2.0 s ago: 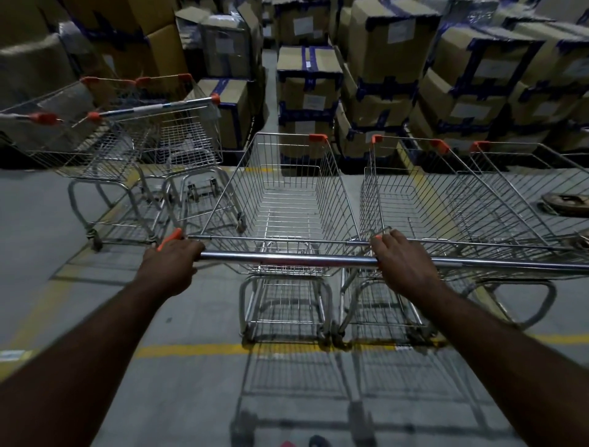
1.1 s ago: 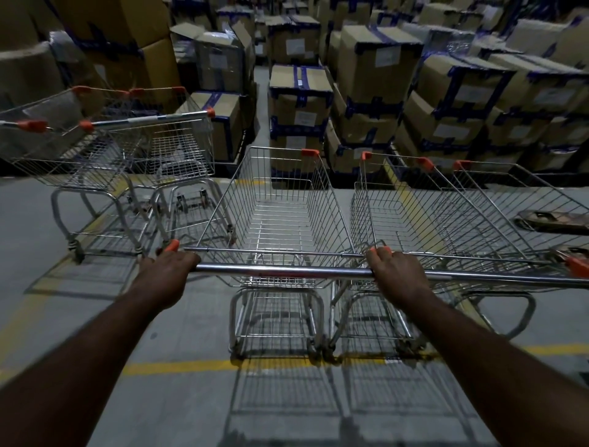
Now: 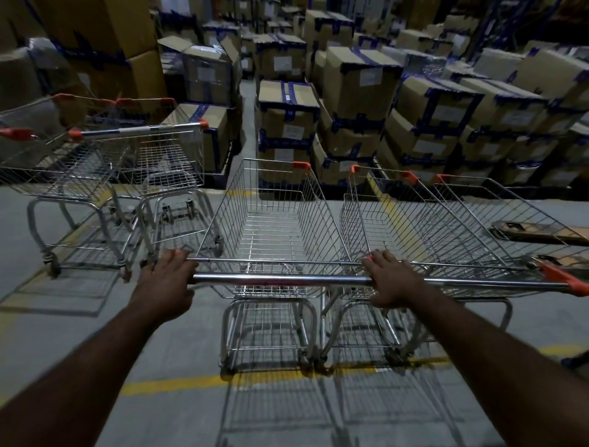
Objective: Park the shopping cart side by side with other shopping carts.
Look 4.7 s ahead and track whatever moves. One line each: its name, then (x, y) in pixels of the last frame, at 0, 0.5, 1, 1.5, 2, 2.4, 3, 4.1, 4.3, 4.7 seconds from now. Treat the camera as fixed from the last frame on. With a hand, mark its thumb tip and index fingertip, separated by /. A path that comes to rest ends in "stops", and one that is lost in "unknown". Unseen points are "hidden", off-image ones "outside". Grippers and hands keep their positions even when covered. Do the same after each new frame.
wire shopping cart with one orange front corner: (271, 244) (283, 237) stops
wire shopping cart with white-wrapped handle: (161, 166) (161, 166) (161, 166) (161, 166) (161, 166) (156, 151) (160, 158) (162, 178) (158, 181) (153, 197)
left hand: (194, 292)/(197, 265) (207, 272)/(198, 280) (184, 243)/(187, 239) (115, 179)/(115, 174) (80, 127)/(81, 121) (108, 122)/(106, 123) (127, 123)/(123, 140) (83, 155)/(75, 166) (72, 160)/(71, 169) (51, 185)/(54, 193)
right hand: (368, 299)/(363, 254) (286, 276)/(309, 257) (182, 239)/(192, 244) (120, 173)/(131, 171) (85, 125)/(101, 119) (126, 115)/(138, 116) (161, 121)/(183, 137) (146, 161)/(171, 171) (132, 166)/(167, 175) (120, 191)/(163, 198)

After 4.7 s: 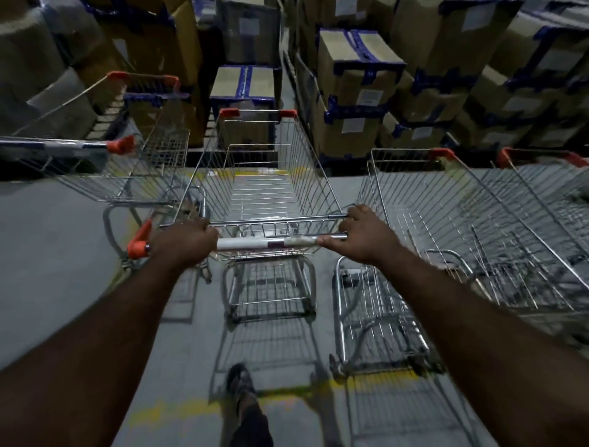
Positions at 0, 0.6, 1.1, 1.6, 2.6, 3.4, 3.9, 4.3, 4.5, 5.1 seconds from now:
wire shopping cart with white-wrapped handle: (260, 203) (257, 231) (252, 253) (254, 269) (260, 285) (276, 290) (268, 294) (271, 293) (268, 306) (265, 300)
left hand: (215, 229)/(208, 233) (199, 275)/(193, 286) (211, 314)/(198, 312) (216, 346)/(199, 334) (219, 377)/(212, 341) (219, 364)/(209, 348) (217, 373)/(205, 352) (219, 369)/(204, 347) (218, 371)/(205, 352) (161, 366)/(150, 361)
right hand: (319, 237)/(340, 228) (355, 299)/(359, 274) (382, 334)/(380, 316) (401, 360)/(394, 332) (427, 377)/(410, 326) (431, 407)/(418, 356) (429, 386)/(411, 341) (491, 354)/(472, 333) (441, 367)/(435, 346) (400, 372)/(399, 338)

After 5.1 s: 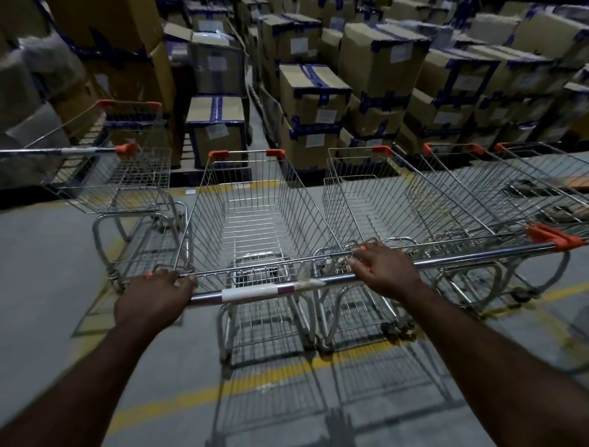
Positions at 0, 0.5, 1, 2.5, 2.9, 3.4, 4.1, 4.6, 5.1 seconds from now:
wire shopping cart with white-wrapped handle: (258, 241) (255, 243) (254, 245) (254, 250) (254, 252) (278, 242) stops
left hand: (190, 276)/(177, 283) (191, 281)/(175, 288) (195, 287)/(175, 293) (197, 302)/(185, 294) (199, 298)/(181, 301) (179, 293)/(181, 287) (29, 220)/(26, 206) outside (18, 150)/(17, 153)
right hand: (351, 258)/(353, 252) (355, 260)/(356, 256) (360, 263)/(360, 259) (366, 275)/(364, 269) (365, 276)/(365, 275) (331, 261)/(337, 253) (61, 203)/(87, 200) (51, 152)/(68, 150) (82, 143)/(105, 151)

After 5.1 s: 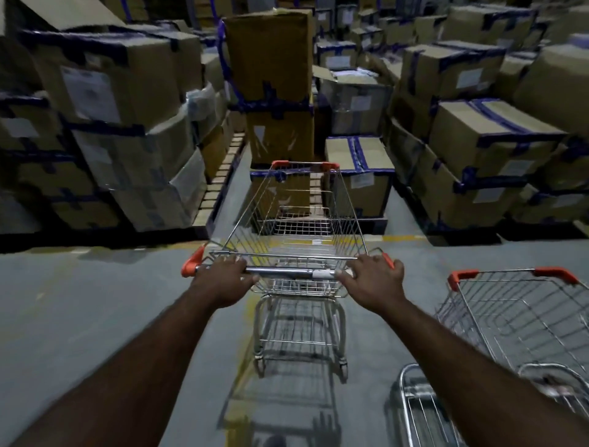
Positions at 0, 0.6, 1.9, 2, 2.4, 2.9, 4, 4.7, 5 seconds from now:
wire shopping cart with small handle sticker: (296, 249) (300, 243) (325, 362) (322, 372) (326, 422) outside outside outside outside
left hand: (259, 275)/(246, 269) (272, 267)/(260, 273) outside outside outside outside outside outside outside
right hand: (338, 269)/(348, 270) (359, 251)/(373, 268) outside outside outside outside outside outside outside

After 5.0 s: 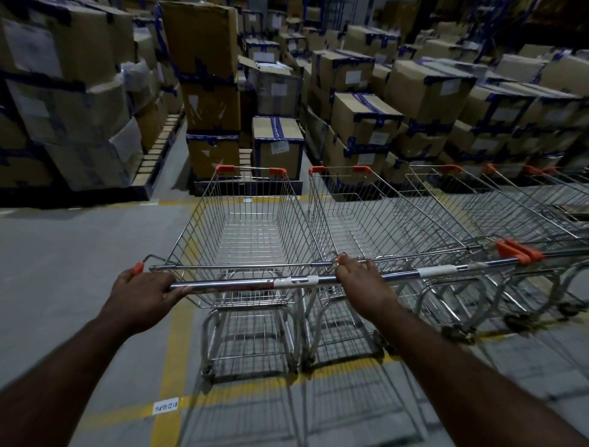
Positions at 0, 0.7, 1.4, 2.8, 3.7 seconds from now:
wire shopping cart with small handle sticker: (250, 252) (251, 252) (246, 258) (254, 260) (263, 241)
left hand: (189, 283)/(174, 296) (186, 288)/(165, 294) (189, 309)/(164, 307) (231, 307)/(216, 274) (371, 284)/(366, 269)
right hand: (352, 284)/(336, 263) (347, 281)/(336, 268) (352, 284)/(343, 265) (356, 286)/(343, 260) (379, 283)/(376, 276)

